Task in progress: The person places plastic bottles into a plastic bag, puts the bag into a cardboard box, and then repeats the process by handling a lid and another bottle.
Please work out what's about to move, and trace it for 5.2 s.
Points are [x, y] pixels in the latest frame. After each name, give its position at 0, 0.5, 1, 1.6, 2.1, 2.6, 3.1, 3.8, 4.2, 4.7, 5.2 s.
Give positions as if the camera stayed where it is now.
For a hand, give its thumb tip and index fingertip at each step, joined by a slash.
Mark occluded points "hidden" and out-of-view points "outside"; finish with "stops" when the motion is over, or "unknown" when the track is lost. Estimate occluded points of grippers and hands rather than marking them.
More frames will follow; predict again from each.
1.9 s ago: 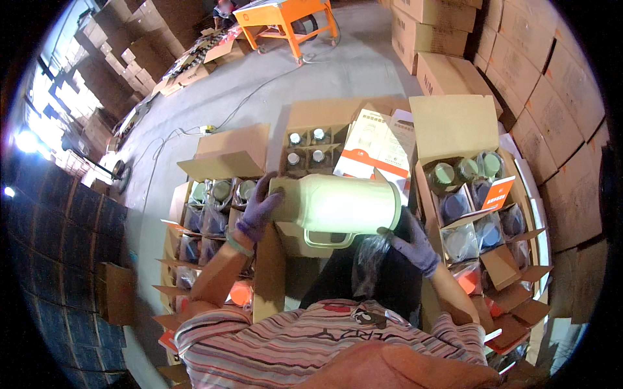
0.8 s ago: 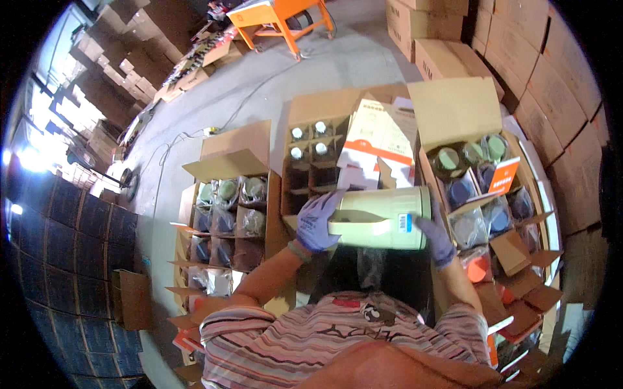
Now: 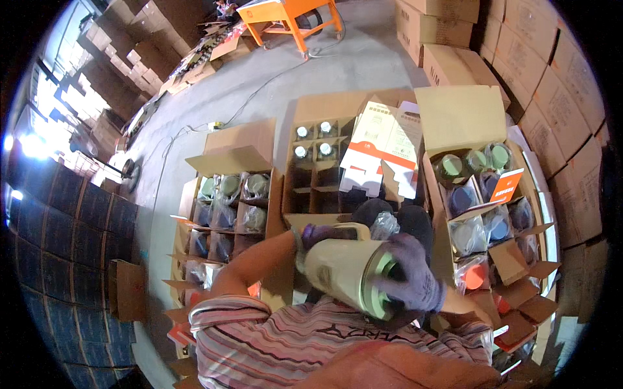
pale green thermos jug with handle: [341, 270] [409, 291] [409, 291] [409, 291] [409, 291] [409, 291] [409, 291] [378, 281] [389, 287] stops
round green thermos base cap: [382, 284] [430, 195] [408, 201] [394, 219] stops
silver glass thermos liner: [301, 154] [301, 154] [301, 154] [301, 154] [306, 159] [300, 142] [379, 214] [484, 279] [445, 286] [424, 286] [405, 286]
left hand: [349, 228]/[356, 220] [362, 248]/[379, 217] [381, 242]/[381, 245] [333, 175]/[331, 171] [308, 167]/[303, 159] [277, 152]/[269, 150] [327, 222]/[322, 202] [320, 299]/[339, 257] [335, 300]/[342, 248] [336, 300]/[340, 249] [337, 302]/[334, 249]
right hand: [376, 295]/[372, 271] [452, 191]/[427, 158] [416, 206]/[407, 163] [388, 238]/[389, 193] [392, 234]/[385, 205] [394, 215]/[399, 180] [424, 233]/[430, 178] [507, 290]/[512, 275] [435, 301]/[446, 274] [424, 308]/[432, 283] [422, 312]/[423, 298]

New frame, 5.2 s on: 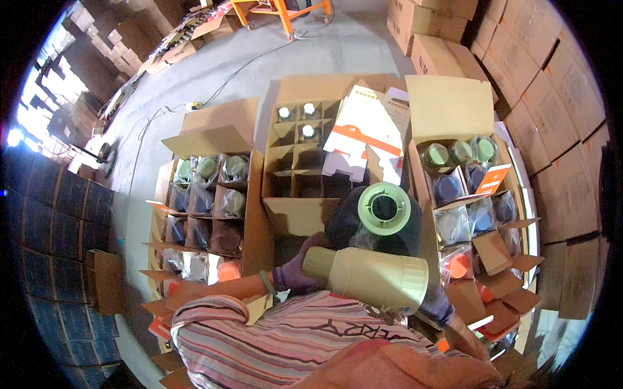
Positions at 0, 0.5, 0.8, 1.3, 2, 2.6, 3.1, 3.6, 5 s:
pale green thermos jug with handle: [371, 277] [326, 271] [316, 255] [318, 259] [329, 251] [367, 235] [366, 230] [365, 234] [361, 230]
round green thermos base cap: [384, 208] [384, 208] [374, 208] [374, 233] [383, 238] [429, 233] [422, 237] [425, 238] [439, 242]
silver glass thermos liner: [394, 274] [376, 273] [343, 250] [344, 246] hidden hidden hidden hidden hidden
left hand: [323, 291]/[320, 235] [279, 261]/[292, 246] [276, 265]/[283, 257] [293, 273]/[293, 261] [270, 248]/[280, 245] [307, 234]/[305, 210] [299, 226]/[301, 209] [304, 215]/[308, 205] [289, 210]/[297, 171]
right hand: [409, 300]/[409, 286] [408, 243]/[410, 223] [388, 231]/[367, 185] [388, 269]/[371, 195] [390, 272]/[382, 205] [423, 242]/[432, 202] [448, 212]/[448, 195] [415, 223]/[435, 196] [436, 232]/[422, 205]

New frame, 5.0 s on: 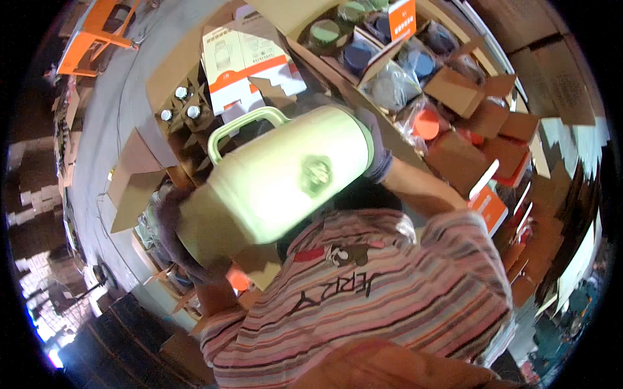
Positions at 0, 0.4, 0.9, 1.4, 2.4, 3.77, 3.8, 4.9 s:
pale green thermos jug with handle: [277, 180] [282, 174] [264, 175] [267, 177] [205, 170] [274, 180] [275, 179] [272, 187]
round green thermos base cap: [364, 136] [364, 137] [325, 148] [332, 140] [231, 104] hidden hidden hidden
clear plastic bag: hidden hidden hidden hidden [298, 168] [325, 124] [326, 123] [304, 167]
left hand: [187, 241]/[174, 192] [182, 215]/[182, 184] [197, 212]/[212, 188] [199, 214]/[213, 193] [172, 245]/[181, 225] [214, 221]/[209, 202] [214, 223]/[209, 204] [245, 222]/[208, 196]
right hand: [354, 125]/[322, 103] [353, 116]/[320, 100] [345, 149]/[326, 122] [330, 149]/[324, 128] [311, 171]/[317, 154] [347, 144]/[347, 124] [349, 137]/[352, 115] [327, 164]/[327, 161]

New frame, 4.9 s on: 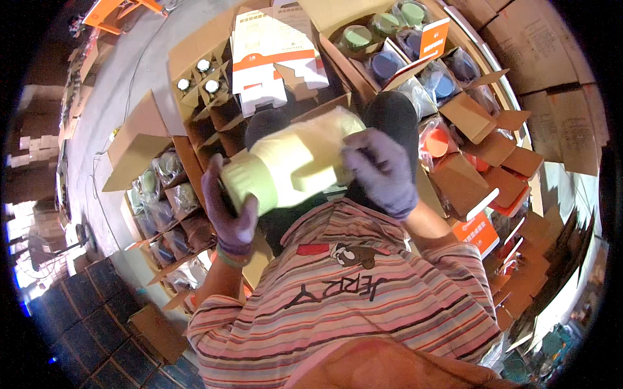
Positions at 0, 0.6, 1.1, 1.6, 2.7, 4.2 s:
pale green thermos jug with handle: [292, 162] [298, 150] stops
clear plastic bag: [326, 151] [310, 172] [320, 159] [327, 142] stops
white and orange product box: [273, 58] [273, 58] [271, 62] [243, 32] [276, 57] [278, 60]
left hand: [251, 196]/[219, 161] [252, 99]/[248, 86] [230, 108]/[236, 98] [139, 63]/[142, 50] [261, 94]/[256, 86] [254, 61]/[254, 58]
right hand: [347, 154]/[347, 151] [346, 214]/[337, 201] [344, 137]/[337, 128] [324, 5]/outside [301, 14]/[282, 21] [291, 55]/[290, 54]

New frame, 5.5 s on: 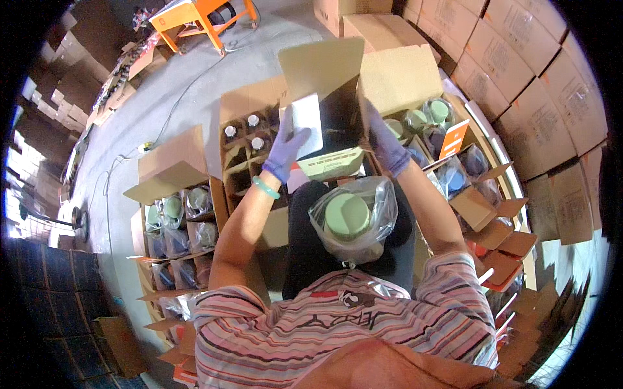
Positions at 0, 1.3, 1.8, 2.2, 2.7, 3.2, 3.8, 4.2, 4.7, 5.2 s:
pale green thermos jug with handle: [350, 219] [389, 177] [351, 79] [329, 109] [329, 133] [438, 79] [510, 150] [512, 146] [514, 151] [495, 110]
clear plastic bag: [354, 219] [384, 163] [352, 70] [330, 100] [334, 131] [439, 75] [511, 151] [513, 147] [515, 152] [496, 108]
white and orange product box: [329, 122] hidden [331, 147] [321, 141] [324, 134] [403, 99] [482, 136] [485, 132] [485, 139] [473, 126]
left hand: [305, 135]/[294, 113] [329, 168]/[346, 137] [343, 172]/[342, 152] [342, 170]/[339, 162] [335, 170]/[337, 159] [366, 79]/[363, 45] [444, 103]/[442, 94] [462, 109]/[464, 101] [459, 111]/[463, 104] [441, 129]/[446, 125]
right hand: [362, 117]/[360, 104] [403, 194]/[399, 176] [377, 66]/[379, 71] [352, 128]/[370, 108] [355, 118]/[355, 106] [465, 103]/[458, 100] [499, 168]/[500, 164] [484, 177]/[495, 171] [486, 183]/[491, 178] [503, 116]/[512, 109]

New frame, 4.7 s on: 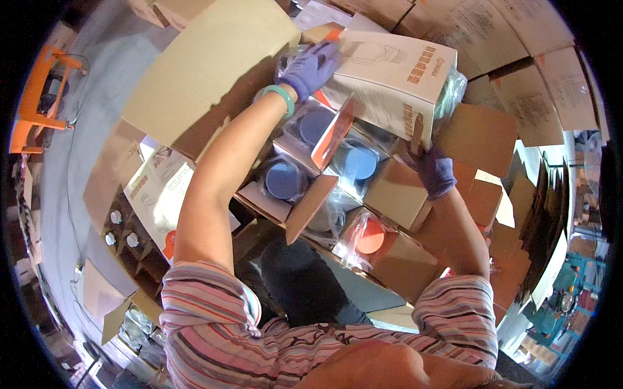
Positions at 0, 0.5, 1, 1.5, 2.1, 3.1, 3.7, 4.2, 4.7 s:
pale green thermos jug with handle: [448, 93] [398, 32] hidden hidden hidden hidden hidden hidden hidden
clear plastic bag: [450, 93] [398, 29] hidden hidden hidden hidden hidden hidden hidden
white and orange product box: [391, 83] [367, 68] [340, 64] [352, 85] [344, 95] stops
pale green thermos jug with handle: [256, 178] [256, 178] [256, 178] [236, 143] [178, 261] [210, 388] outside [197, 354] outside
clear plastic bag: [273, 131] [273, 131] [273, 131] [248, 144] [222, 165] [247, 350] [214, 341] [256, 345] [256, 345]
left hand: [333, 60]/[337, 43] [320, 84]/[326, 73] [305, 82]/[305, 82] [253, 150]/[240, 123] [203, 115]/[204, 112] [237, 335]/[221, 317] [198, 385]/[156, 374] [183, 373]/[159, 348] [230, 349]/[196, 340]
right hand: [412, 147]/[418, 134] [419, 47]/[432, 29] [304, 84]/[308, 53] [350, 102]/[342, 93] [291, 261]/[275, 240] [249, 342]/[241, 332] [252, 326]/[242, 324] [279, 332]/[268, 315] [280, 326]/[274, 266]

